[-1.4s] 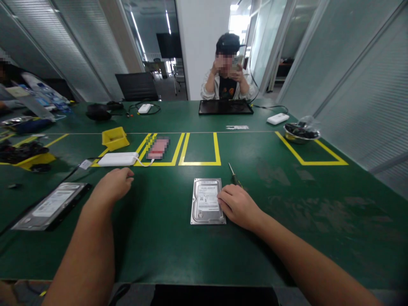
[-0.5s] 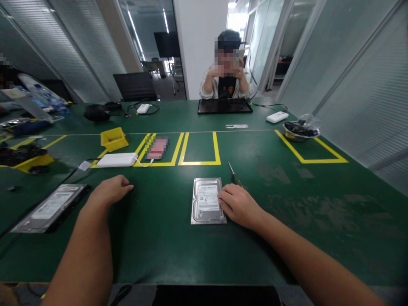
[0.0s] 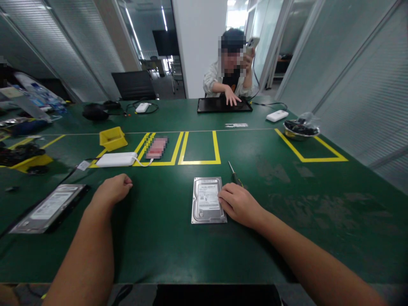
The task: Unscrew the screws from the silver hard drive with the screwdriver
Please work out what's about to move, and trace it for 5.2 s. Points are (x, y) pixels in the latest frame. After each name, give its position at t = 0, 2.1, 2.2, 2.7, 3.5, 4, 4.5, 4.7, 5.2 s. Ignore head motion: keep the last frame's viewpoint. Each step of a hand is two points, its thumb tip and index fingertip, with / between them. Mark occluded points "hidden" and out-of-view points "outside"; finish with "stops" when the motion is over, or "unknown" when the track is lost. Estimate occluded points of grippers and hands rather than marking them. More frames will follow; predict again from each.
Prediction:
small metal screw: hidden hidden hidden hidden (160, 181) (204, 188) (208, 176) stops
right hand: (221, 199)/(221, 201) (221, 199)/(220, 202) (221, 199)/(219, 201) (220, 199)/(219, 201) (222, 199)/(221, 201) (222, 200)/(222, 201) (222, 200)/(223, 201) (220, 211)/(219, 199) (220, 226)/(215, 196)

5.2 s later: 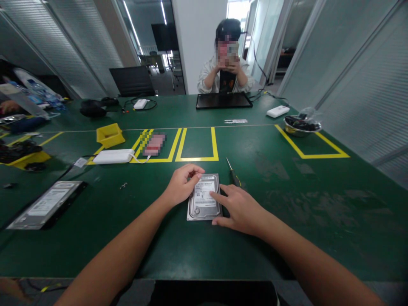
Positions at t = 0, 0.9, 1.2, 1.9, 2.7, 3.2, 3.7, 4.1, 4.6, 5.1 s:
black and yellow screwdriver: (233, 173) (233, 173) (233, 173) (233, 173) (233, 173) (233, 173) (233, 173) (233, 173) (232, 171) (247, 162)
small metal screw: (201, 174) (207, 181) (212, 189) (218, 193) stops
left hand: (201, 175)/(203, 173) (205, 182)/(206, 182) (210, 189)/(212, 190) (217, 191)/(219, 193) (217, 193)/(220, 194) (216, 193)/(219, 194) (214, 194)/(218, 190) (214, 199)/(216, 197) (211, 202)/(216, 197) (210, 201)/(215, 196)
right hand: (214, 223)/(211, 193) (216, 225)/(213, 190) (218, 220)/(216, 193) (221, 218)/(221, 195) (222, 217)/(225, 198) (222, 216)/(225, 196) (234, 193)/(232, 192) (235, 183)/(235, 178) (234, 180)/(233, 173) (258, 154)/(257, 154)

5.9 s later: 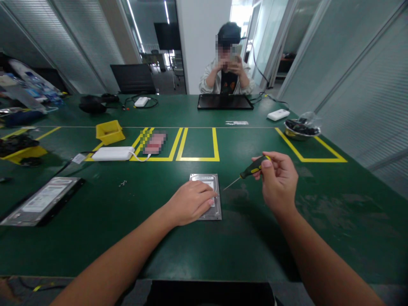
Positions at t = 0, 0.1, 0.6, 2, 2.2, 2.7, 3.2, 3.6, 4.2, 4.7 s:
black and yellow screwdriver: (249, 171) (246, 172) (241, 175) (237, 179) (236, 180) (229, 182) (222, 180) stops
right hand: (263, 161)/(263, 154) (260, 163)/(261, 156) (252, 167)/(252, 160) (246, 176)/(245, 166) (244, 178)/(243, 168) (236, 183)/(227, 174) (221, 174)/(219, 172) (229, 171)/(220, 172) (223, 173)/(220, 173) (223, 170)/(219, 171)

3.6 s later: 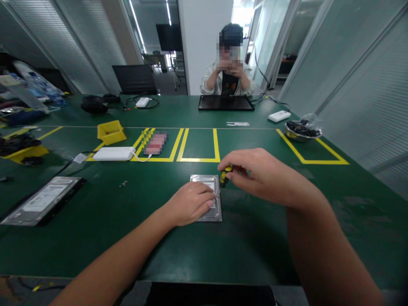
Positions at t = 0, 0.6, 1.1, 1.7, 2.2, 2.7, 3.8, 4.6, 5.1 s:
left hand: (213, 203)/(218, 199) (213, 205)/(219, 198) (213, 206)/(218, 198) (214, 207)/(219, 199) (213, 207)/(219, 198) (213, 207)/(218, 198) (215, 225)/(219, 198) stops
right hand: (230, 173)/(221, 174) (224, 175)/(220, 175) (224, 172)/(219, 172) (222, 171)/(217, 172) (228, 172)/(216, 170) (225, 171)/(220, 169) (221, 169)/(231, 172) (231, 174)/(218, 176) (224, 172)/(225, 172)

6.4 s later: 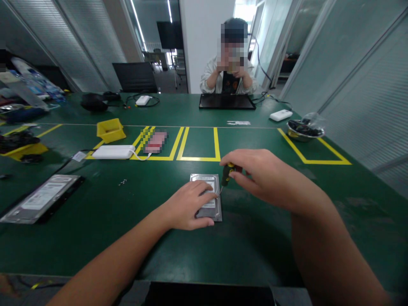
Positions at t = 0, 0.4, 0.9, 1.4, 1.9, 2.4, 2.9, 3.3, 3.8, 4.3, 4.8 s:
right hand: (233, 172)/(224, 171) (231, 170)/(225, 172) (233, 169)/(223, 169) (224, 171)/(227, 169) (224, 172)/(225, 173) (232, 172)/(222, 172) (225, 169)/(223, 174) (230, 172)/(223, 174) (226, 172)/(221, 174) stops

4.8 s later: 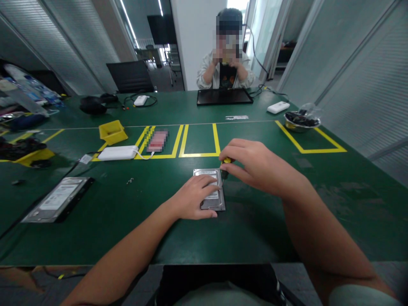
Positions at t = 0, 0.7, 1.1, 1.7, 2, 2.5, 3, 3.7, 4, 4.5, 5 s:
left hand: (218, 219)/(222, 190) (218, 215)/(223, 190) (217, 212)/(222, 190) stops
right hand: (224, 165)/(223, 165) (226, 166)/(224, 167) (226, 165)/(224, 168) (225, 167)/(223, 168) (227, 164)/(224, 163) (232, 162)/(223, 163) (231, 163)/(225, 164) (233, 163)/(223, 164) (223, 167)/(218, 167) (226, 164)/(219, 164) (225, 164)/(218, 164)

